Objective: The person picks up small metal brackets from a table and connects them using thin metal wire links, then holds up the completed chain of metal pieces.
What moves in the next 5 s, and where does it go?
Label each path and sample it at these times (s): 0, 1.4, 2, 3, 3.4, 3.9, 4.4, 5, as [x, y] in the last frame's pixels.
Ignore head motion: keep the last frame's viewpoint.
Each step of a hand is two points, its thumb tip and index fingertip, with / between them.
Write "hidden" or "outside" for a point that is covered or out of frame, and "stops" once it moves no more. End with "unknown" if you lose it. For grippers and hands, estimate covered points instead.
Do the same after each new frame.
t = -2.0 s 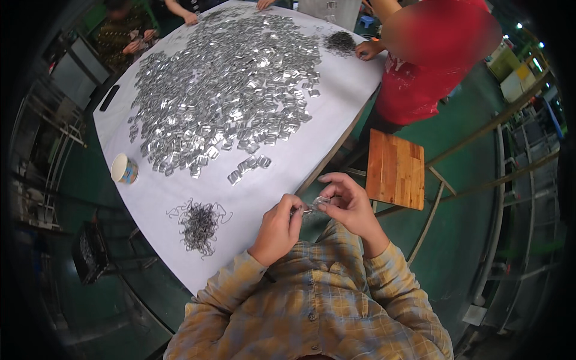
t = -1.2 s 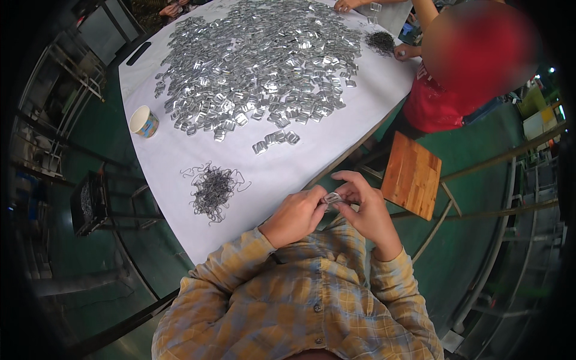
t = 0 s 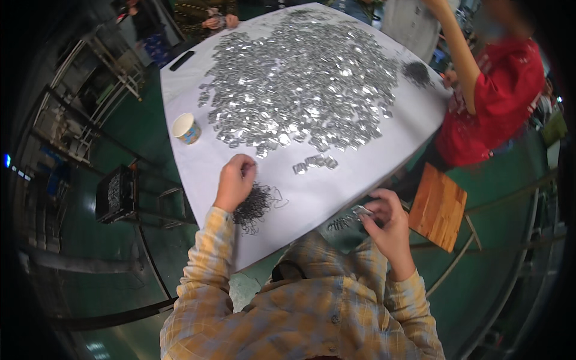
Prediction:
small silver metal bracket: [331, 163] [334, 164] [358, 193] [355, 218] [360, 208] [366, 205] [353, 219] [340, 217]
thin wire link: [251, 167] [341, 220] [344, 210] hidden hidden hidden hidden hidden
thin wire link: hidden hidden hidden hidden hidden [297, 185] [345, 212] [336, 212]
left hand: [250, 169]/[252, 167] [339, 222]/[342, 218] [339, 213]/[341, 208] [299, 198]/[301, 193] [223, 191]/[222, 193] [292, 186]/[295, 182] [342, 215]/[342, 213] [332, 214]/[333, 212]
right hand: [364, 217]/[372, 194] [330, 172]/[334, 161] [358, 202]/[358, 194] [362, 221]/[363, 217] [366, 213]/[367, 209] [366, 210]/[365, 204] [355, 225]/[354, 218] [344, 225]/[343, 217]

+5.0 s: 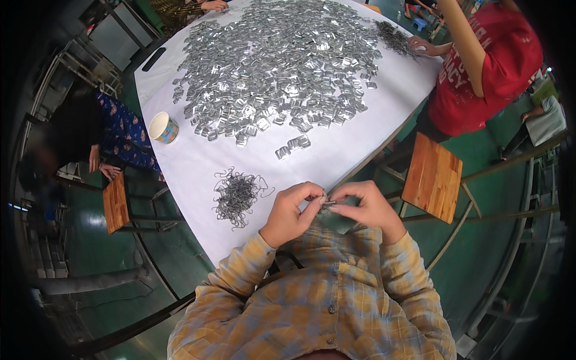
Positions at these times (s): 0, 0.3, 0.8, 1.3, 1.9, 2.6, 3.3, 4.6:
long chain of metal brackets: [327, 206] [331, 211] [335, 209] [351, 193] [340, 198] [339, 196] [338, 200] [390, 201]
small silver metal bracket: [303, 142] [304, 141] [332, 166] [339, 192] [339, 189] [353, 188] [366, 196] [471, 230]
thin wire link: hidden hidden hidden hidden hidden hidden [332, 171] [477, 217]
left hand: [320, 199]/[321, 197] [322, 206]/[322, 203] [322, 202]/[322, 199] [331, 204]/[333, 199] [327, 204]/[327, 199] [215, 175]/[214, 178] [328, 175]/[327, 170] [472, 217]/[472, 215]
right hand: [335, 209]/[333, 200] [308, 156]/[310, 142] [329, 171]/[329, 165] [343, 199]/[338, 190] [339, 193]/[336, 189] [351, 195]/[352, 189] [363, 201]/[364, 194] [458, 224]/[462, 213]

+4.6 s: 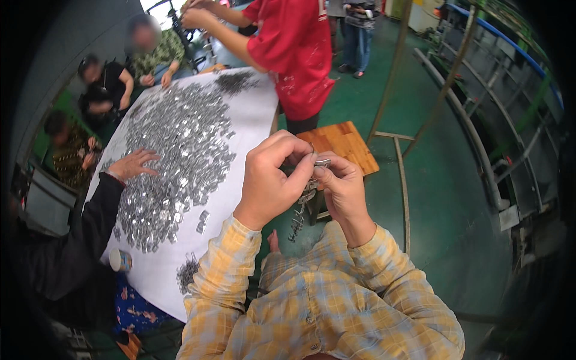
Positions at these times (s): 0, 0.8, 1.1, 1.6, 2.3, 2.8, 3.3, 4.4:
long chain of metal brackets: [304, 200] [471, 170] [529, 216] hidden [548, 248] [547, 252] [550, 247] [550, 247]
small silver metal bracket: [321, 163] [535, 127] hidden hidden hidden hidden hidden hidden
left hand: [310, 156]/[307, 155] [279, 192]/[276, 187] [271, 201]/[268, 198] [261, 207]/[260, 203] [254, 211]/[253, 209] [254, 212]/[253, 209] [258, 215]/[257, 212] [258, 217]/[257, 214]
right hand: [315, 170]/[313, 160] [534, 129]/[528, 125] unknown

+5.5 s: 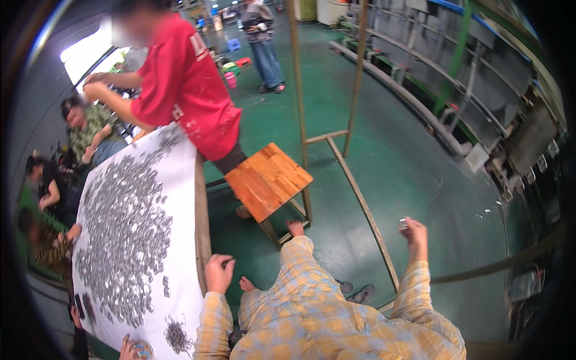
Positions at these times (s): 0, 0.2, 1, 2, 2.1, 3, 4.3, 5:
short chain of metal brackets: [403, 224] [306, 238] [208, 303] [181, 317] [181, 315] [188, 308] [171, 286] [174, 300]
left hand: [233, 262]/[230, 259] [255, 261]/[254, 256] [200, 307]/[200, 306] [176, 318]/[175, 316] [176, 314]/[174, 311] [181, 304]/[181, 299] [188, 338]/[189, 339] [173, 323]/[172, 323]
right hand: [406, 218]/[405, 220] [304, 234]/[303, 235] [215, 308]/[212, 303] [177, 298]/[175, 295] [177, 298]/[175, 295] [183, 295]/[183, 289] [175, 287]/[171, 282] [176, 299]/[173, 295]

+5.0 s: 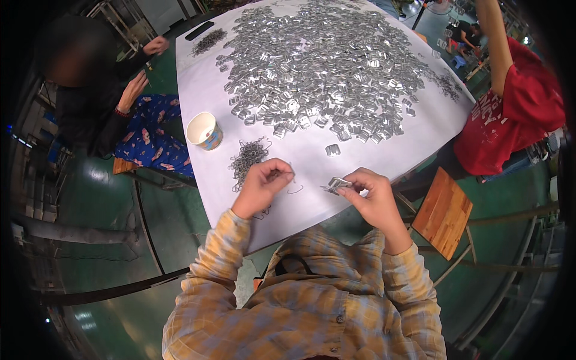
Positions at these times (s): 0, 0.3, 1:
short chain of metal brackets: [336, 186] [331, 197] [319, 189]
small silver metal bracket: [341, 183] [334, 192] hidden
thin wire link: [292, 173] [327, 180] [316, 179]
left hand: [292, 182]/[290, 180] [322, 183]/[321, 180] [312, 184]/[314, 181]
right hand: [341, 191]/[342, 184] [336, 201]/[337, 195] [334, 160]/[338, 147]

